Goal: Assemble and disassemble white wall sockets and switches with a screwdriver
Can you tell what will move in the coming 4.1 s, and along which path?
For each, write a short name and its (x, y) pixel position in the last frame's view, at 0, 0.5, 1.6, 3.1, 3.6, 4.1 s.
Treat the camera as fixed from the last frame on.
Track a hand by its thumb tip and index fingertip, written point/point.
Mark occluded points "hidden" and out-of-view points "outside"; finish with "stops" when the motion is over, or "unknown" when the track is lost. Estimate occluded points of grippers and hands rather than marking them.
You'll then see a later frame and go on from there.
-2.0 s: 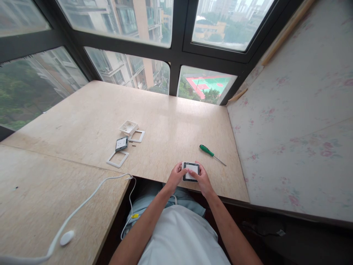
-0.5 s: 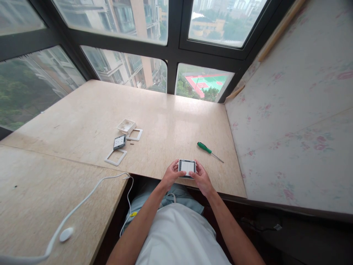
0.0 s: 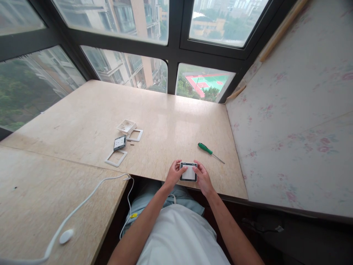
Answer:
white wall switch with back box: (189, 172) (189, 169) (185, 161) stops
white square cover frame: (116, 158) (116, 158) (116, 158) (116, 158) (118, 160) (123, 161)
left hand: (188, 167)/(183, 161) (188, 164)/(183, 159) (185, 166)/(180, 153) (132, 159)/(127, 151) (122, 161)/(106, 155) (124, 166)/(112, 155)
right hand: (195, 166)/(194, 161) (193, 164)/(194, 161) (187, 171)/(184, 162) (191, 175)/(194, 165) stops

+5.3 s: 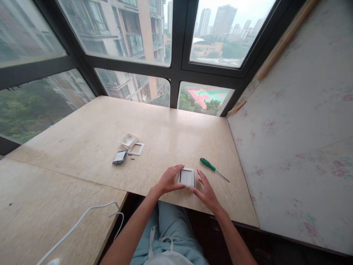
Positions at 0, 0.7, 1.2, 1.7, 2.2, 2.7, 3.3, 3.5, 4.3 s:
right hand: (192, 188)/(198, 170) (192, 187)/(194, 170) (192, 187)/(195, 170) (201, 179)/(203, 165) (213, 170)/(211, 166) (195, 184)/(197, 169) (191, 188)/(192, 168) stops

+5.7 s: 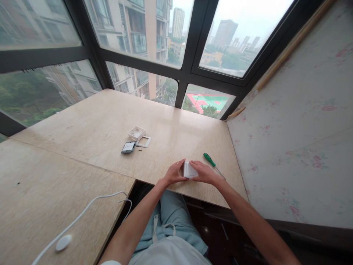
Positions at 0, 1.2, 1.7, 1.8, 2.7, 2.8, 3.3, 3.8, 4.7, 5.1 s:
white wall switch with back box: (190, 170) (190, 169) (191, 170) (192, 170) (187, 173) (187, 175) (205, 179) (229, 187) (242, 177) (241, 177)
white square cover frame: (190, 170) (191, 169) (191, 169) (192, 169) (188, 173) (188, 174) (205, 180) (228, 187) (242, 177) (241, 177)
left hand: (188, 180)/(186, 159) (190, 178)/(188, 162) (190, 178)/(187, 162) (190, 181)/(186, 161) (187, 183)/(180, 163) (187, 184)/(181, 165) (200, 190)/(197, 171) (220, 195)/(224, 173) (236, 184)/(236, 163) (235, 184)/(235, 164)
right hand: (193, 179)/(187, 165) (192, 180)/(187, 163) (192, 180)/(190, 161) (192, 180)/(194, 160) (186, 179)/(193, 165) (185, 180)/(194, 166) (199, 184)/(217, 171) (220, 186)/(244, 182) (236, 200)/(246, 195) (236, 200)/(238, 193)

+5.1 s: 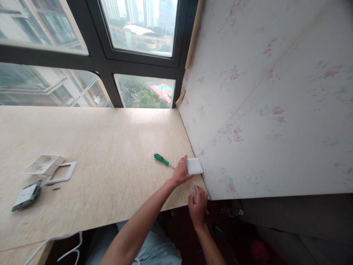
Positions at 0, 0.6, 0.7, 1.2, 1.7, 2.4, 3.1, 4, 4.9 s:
open white mounting box: (45, 165) (45, 165) (45, 165) (45, 165) (45, 165) (45, 165) (45, 165) (45, 165) (39, 170)
left hand: (192, 176)/(187, 155) (197, 176)/(196, 155) (196, 175)/(195, 154) (196, 175)/(195, 156) (196, 177)/(194, 156) (170, 165)/(168, 156) (102, 201)/(109, 196) (56, 216)/(68, 209) (44, 174)/(12, 170)
right hand: (193, 194)/(194, 185) (193, 194)/(194, 186) (193, 194)/(194, 186) (193, 194)/(194, 186) (193, 194)/(193, 186) (193, 195)/(192, 187) (168, 181)/(170, 177) (159, 154)/(162, 155) (154, 156)/(163, 152)

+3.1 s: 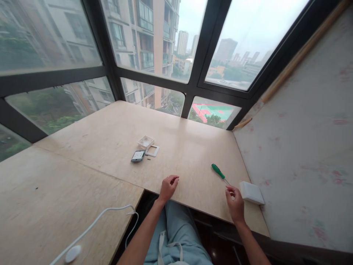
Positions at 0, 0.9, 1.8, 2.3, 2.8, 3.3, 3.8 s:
green-handled screwdriver: (223, 177) (217, 170) stops
open white mounting box: (146, 142) (146, 142) (143, 143) (153, 144) (185, 171) (196, 181) (201, 184)
left hand: (177, 179)/(179, 178) (156, 174)/(158, 173) (146, 146)/(135, 137) (158, 150)/(143, 140) (189, 178)/(178, 166) (198, 187)/(188, 177) (201, 195)/(195, 177)
right hand: (227, 190)/(227, 187) (215, 164)/(216, 166) (212, 164)/(217, 163) (213, 165)/(218, 163) (214, 178)/(219, 172) (202, 191)/(202, 182) (207, 194)/(207, 184)

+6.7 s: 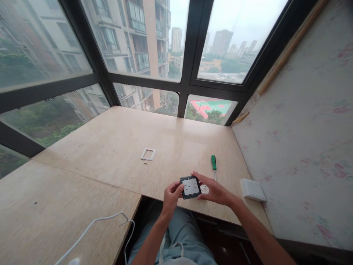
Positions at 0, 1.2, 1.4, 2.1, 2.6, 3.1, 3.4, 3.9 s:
open white mounting box: (204, 189) (204, 189) (196, 189) (198, 188) (200, 186) stops
white socket module with dark rim: (190, 187) (206, 182) (201, 185) stops
left hand: (184, 184)/(185, 183) (190, 193)/(185, 184) (193, 196)/(188, 177) (199, 196)/(194, 174) (198, 193)/(196, 174) stops
right hand: (198, 198)/(193, 171) (206, 193)/(207, 170) (204, 195)/(200, 173) (202, 197)/(200, 174) (205, 193)/(204, 176) (206, 194)/(205, 176) (206, 194)/(204, 179) (206, 194)/(202, 180)

